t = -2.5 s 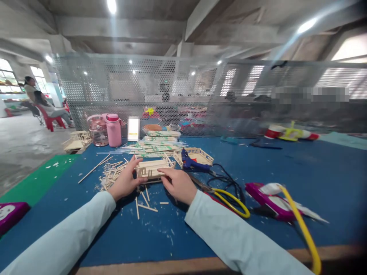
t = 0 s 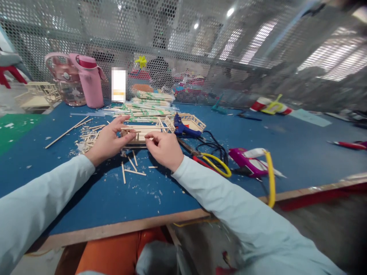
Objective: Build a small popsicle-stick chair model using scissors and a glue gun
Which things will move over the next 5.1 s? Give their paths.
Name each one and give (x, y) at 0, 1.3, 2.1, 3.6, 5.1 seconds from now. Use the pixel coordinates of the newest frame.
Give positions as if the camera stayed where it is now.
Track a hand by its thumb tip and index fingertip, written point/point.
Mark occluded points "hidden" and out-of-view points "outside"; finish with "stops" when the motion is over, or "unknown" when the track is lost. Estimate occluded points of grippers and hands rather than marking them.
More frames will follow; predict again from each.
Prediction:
scissors with red and yellow handles: (198, 156) (198, 156) (198, 156) (203, 162) (182, 142)
short wooden stick piece: (147, 137) (139, 136) (140, 135) (160, 166) (160, 166)
left hand: (135, 134)/(136, 132) (136, 132)/(134, 132) (133, 133)/(134, 130) (133, 135)/(117, 108) (133, 136)/(117, 106)
right hand: (145, 139)/(141, 138) (139, 132)/(136, 137) (139, 129)/(138, 134) (213, 177)/(201, 157) (183, 149)/(185, 145)

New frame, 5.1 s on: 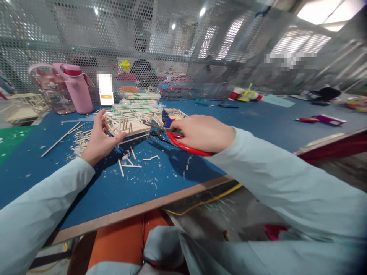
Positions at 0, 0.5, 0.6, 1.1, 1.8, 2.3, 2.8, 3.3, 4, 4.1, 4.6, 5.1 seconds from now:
scissors with red and yellow handles: (171, 134) (186, 143) (188, 143) (194, 143) stops
short wooden stick piece: (147, 159) (147, 159) (147, 159) (147, 159) (147, 159) (147, 159) (147, 159) (146, 161) (144, 163) (145, 162) (133, 124) (129, 127)
left hand: (127, 135)/(107, 108) (123, 139)/(111, 110) (124, 139)/(111, 110) (126, 141)/(114, 112) (125, 142)/(113, 112) (126, 141)/(113, 111) (125, 142)/(113, 112) (124, 137)/(114, 110) (117, 133)/(113, 114) (119, 136)/(115, 114) (123, 132)/(118, 109) (126, 130)/(118, 109)
right hand: (171, 139)/(174, 136) (182, 144)/(179, 143) (154, 141)/(149, 142) (131, 132)/(129, 134) (131, 133)/(129, 135) (133, 133)/(129, 133) (131, 132)/(130, 134) (145, 159)/(145, 159) (145, 165)/(144, 163) (147, 165)/(147, 164) (135, 126)/(128, 126) (131, 127)/(126, 126)

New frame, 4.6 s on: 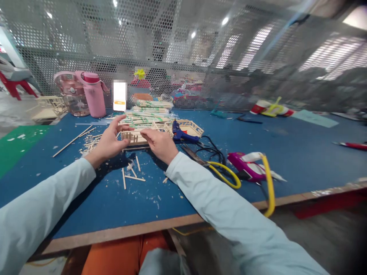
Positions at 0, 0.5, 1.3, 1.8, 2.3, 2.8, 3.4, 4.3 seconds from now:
blue glue gun: (182, 135) (182, 135) (182, 135) (182, 135) (182, 135) (178, 134) (191, 115) (162, 131)
right hand: (143, 135)/(136, 135) (139, 136)/(134, 134) (137, 134)/(133, 136) (135, 137)/(133, 137) (136, 138)/(133, 136) (184, 142)/(181, 132) (184, 121)/(179, 128) (162, 137)/(159, 134)

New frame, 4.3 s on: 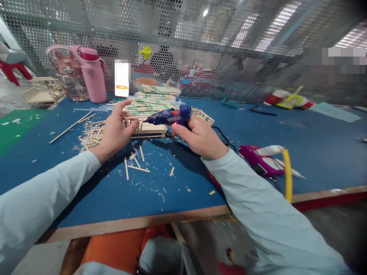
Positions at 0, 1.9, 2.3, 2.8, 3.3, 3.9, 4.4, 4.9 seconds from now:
blue glue gun: (172, 117) hidden (186, 126) (190, 128) stops
left hand: (137, 121)/(132, 103) (136, 122)/(129, 99) (136, 122)/(130, 100) (137, 121)/(131, 99) (133, 122)/(128, 99) (106, 100)/(110, 108) (108, 115)/(105, 111) (112, 109)/(113, 118)

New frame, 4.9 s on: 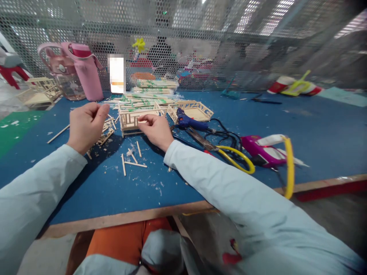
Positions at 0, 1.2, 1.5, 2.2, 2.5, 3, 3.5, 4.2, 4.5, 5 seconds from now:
tiny wooden stick piece: hidden hidden hidden hidden hidden hidden (112, 151) (137, 143) (142, 132) (143, 122)
left hand: (106, 106)/(108, 115) (112, 111)/(109, 105) (106, 107)/(109, 106) (103, 118)/(102, 103) (108, 121)/(108, 120) (90, 117)/(87, 122) (110, 148)/(110, 153) (138, 140)/(137, 151) (134, 126)/(131, 122) (135, 125)/(132, 99)
right hand: (138, 125)/(137, 122) (137, 125)/(136, 124) (152, 129)/(152, 132) (174, 154)/(168, 156) (189, 184)/(192, 185) (163, 144)/(151, 140) (151, 144)/(146, 142) (137, 143)/(136, 145) (143, 129)/(143, 134) (144, 121)/(144, 126)

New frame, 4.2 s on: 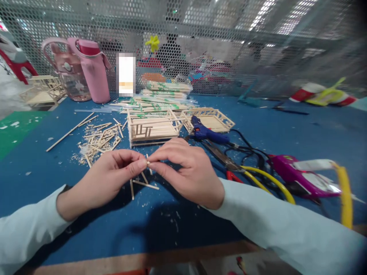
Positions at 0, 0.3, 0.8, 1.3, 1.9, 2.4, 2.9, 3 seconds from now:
tiny wooden stick piece: (148, 163) (154, 148) (154, 133) stops
left hand: (150, 160)/(147, 171) (145, 140)/(140, 134) (145, 136)/(142, 106) (145, 135)/(145, 106) (147, 134)/(145, 103) (147, 134)/(145, 105) stops
right hand: (148, 163)/(147, 164) (156, 145)/(155, 150) (155, 132)/(154, 138) stops

